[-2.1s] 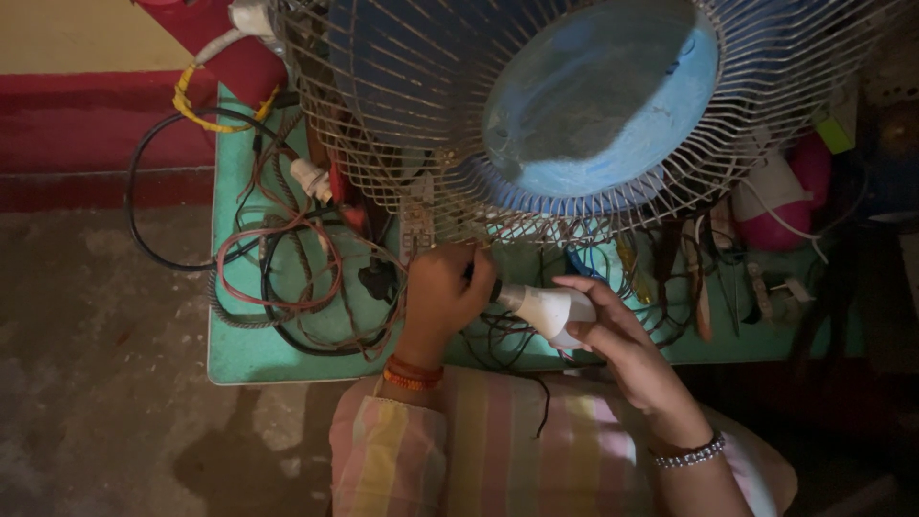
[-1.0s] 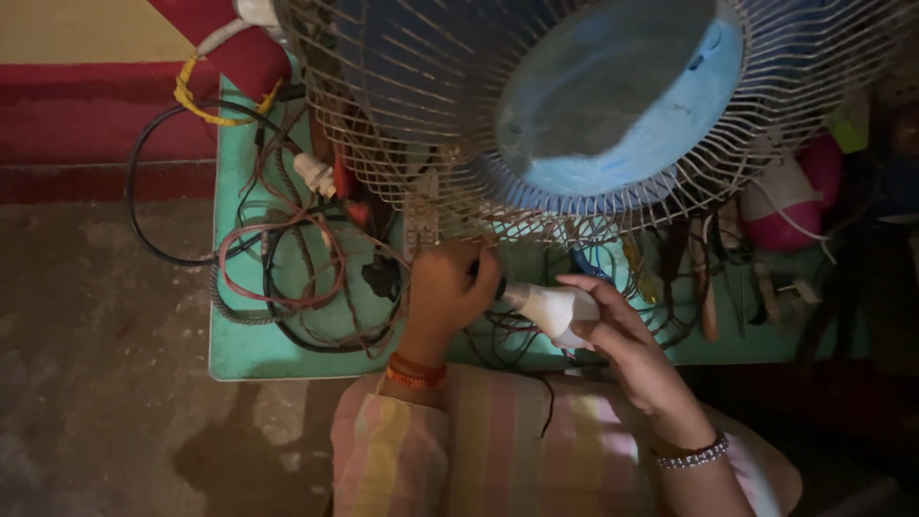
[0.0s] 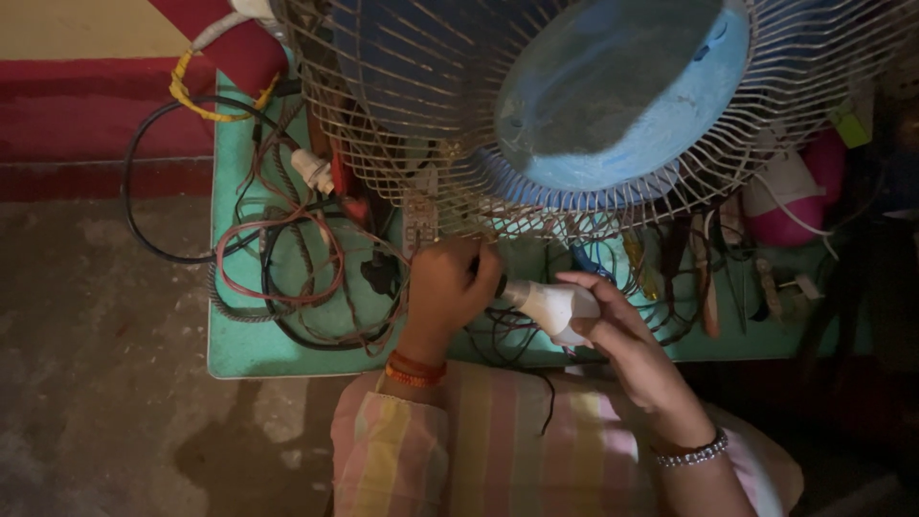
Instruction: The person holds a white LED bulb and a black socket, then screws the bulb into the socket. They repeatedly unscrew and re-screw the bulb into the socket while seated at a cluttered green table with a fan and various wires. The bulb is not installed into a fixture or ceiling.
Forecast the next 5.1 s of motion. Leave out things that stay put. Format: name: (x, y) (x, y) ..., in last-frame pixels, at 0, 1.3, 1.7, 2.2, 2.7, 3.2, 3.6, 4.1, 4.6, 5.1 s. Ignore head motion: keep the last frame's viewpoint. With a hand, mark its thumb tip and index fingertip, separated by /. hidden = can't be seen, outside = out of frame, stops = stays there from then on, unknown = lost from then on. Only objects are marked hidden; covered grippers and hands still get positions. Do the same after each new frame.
white LED bulb: (557, 309) (563, 308) (568, 303) (583, 299) (580, 288) (571, 287) stops
left hand: (491, 247)/(477, 266) (492, 246)/(479, 265) (492, 250)/(481, 263) (507, 251)/(502, 255) (503, 245)/(492, 249) (499, 245)/(488, 262) (496, 244)/(487, 247) (499, 245)/(484, 262) (499, 245)/(486, 255) (499, 247)/(485, 264)
right hand: (578, 325)/(561, 279) (582, 320)/(565, 278) (590, 315)/(577, 274) (598, 307)/(594, 263) (594, 293)/(595, 258) (589, 293)/(586, 255) stops

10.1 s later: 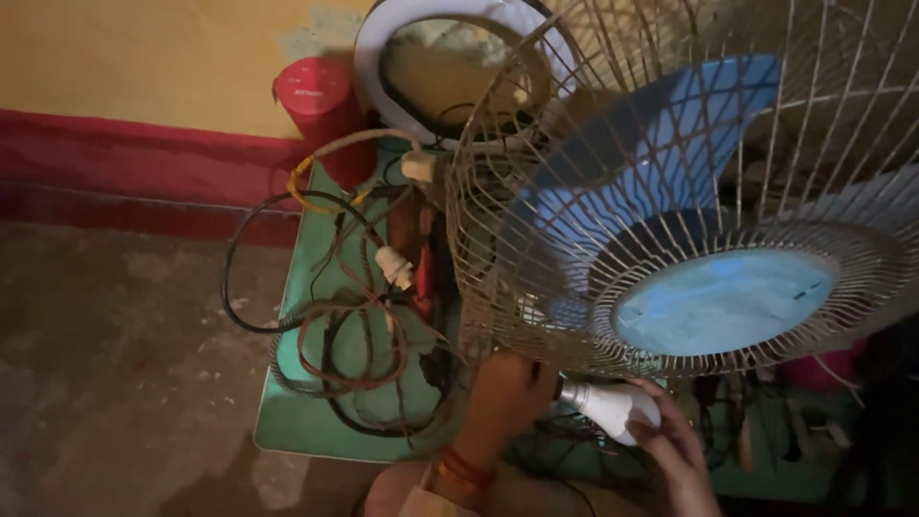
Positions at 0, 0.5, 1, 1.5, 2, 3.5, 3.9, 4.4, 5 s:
white LED bulb: (616, 409) (608, 410) (606, 410) (607, 411) (607, 410) (588, 370) (591, 370) (593, 366) (591, 361)
black bulb socket with wires: (551, 385) (546, 388) (546, 388) (546, 388) (548, 387) (527, 362) (528, 356) (527, 350) (525, 346)
left hand: (554, 364)/(539, 374) (548, 360)/(537, 367) (546, 365)/(535, 368) (547, 364)/(536, 370) (547, 365)/(535, 373) (520, 339)/(520, 339) (491, 327)/(502, 337) (485, 334)/(491, 318) (488, 319)/(492, 299)
right hand: (636, 421)/(636, 383) (623, 440)/(627, 382) (617, 433)/(625, 383) (624, 439)/(629, 386) (620, 435)/(626, 385) (602, 395)/(609, 345) stops

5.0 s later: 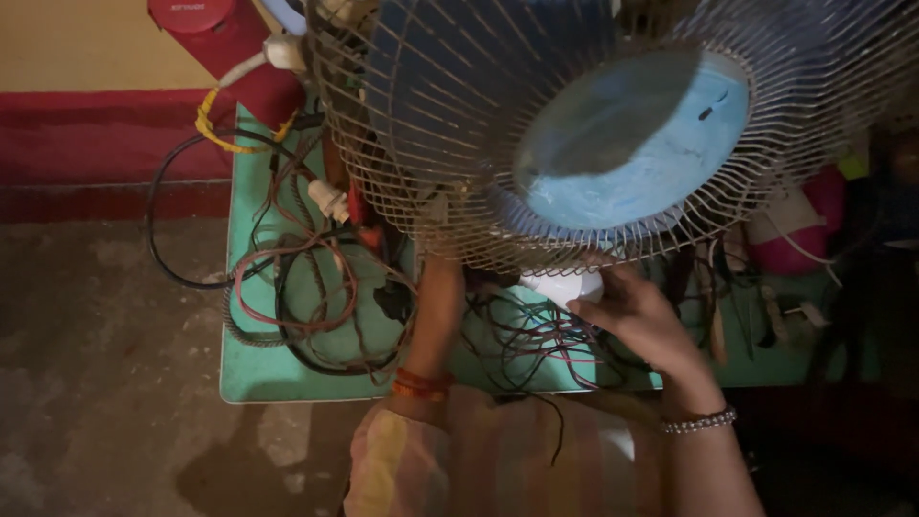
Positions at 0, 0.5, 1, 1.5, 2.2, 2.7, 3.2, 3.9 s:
white LED bulb: (564, 281) (559, 284) (554, 278) (554, 265) (548, 262) (550, 269) (552, 272) (547, 328)
black bulb socket with wires: (497, 276) (492, 276) (488, 271) (487, 263) (476, 267) (486, 273) (485, 275) (468, 291)
left hand: (454, 253)/(458, 233) (453, 245)/(466, 261) (480, 247)/(474, 235) (489, 247)/(478, 224) (461, 291)/(459, 273) (493, 270)/(482, 244) (477, 245)/(466, 245) (412, 237)/(447, 255)
right hand: (576, 306)/(579, 261) (567, 306)/(579, 260) (561, 301)/(576, 267) (571, 297)/(594, 268) (592, 297)/(600, 261) (568, 295)/(591, 247) (562, 297)/(590, 252) (545, 374)/(549, 289)

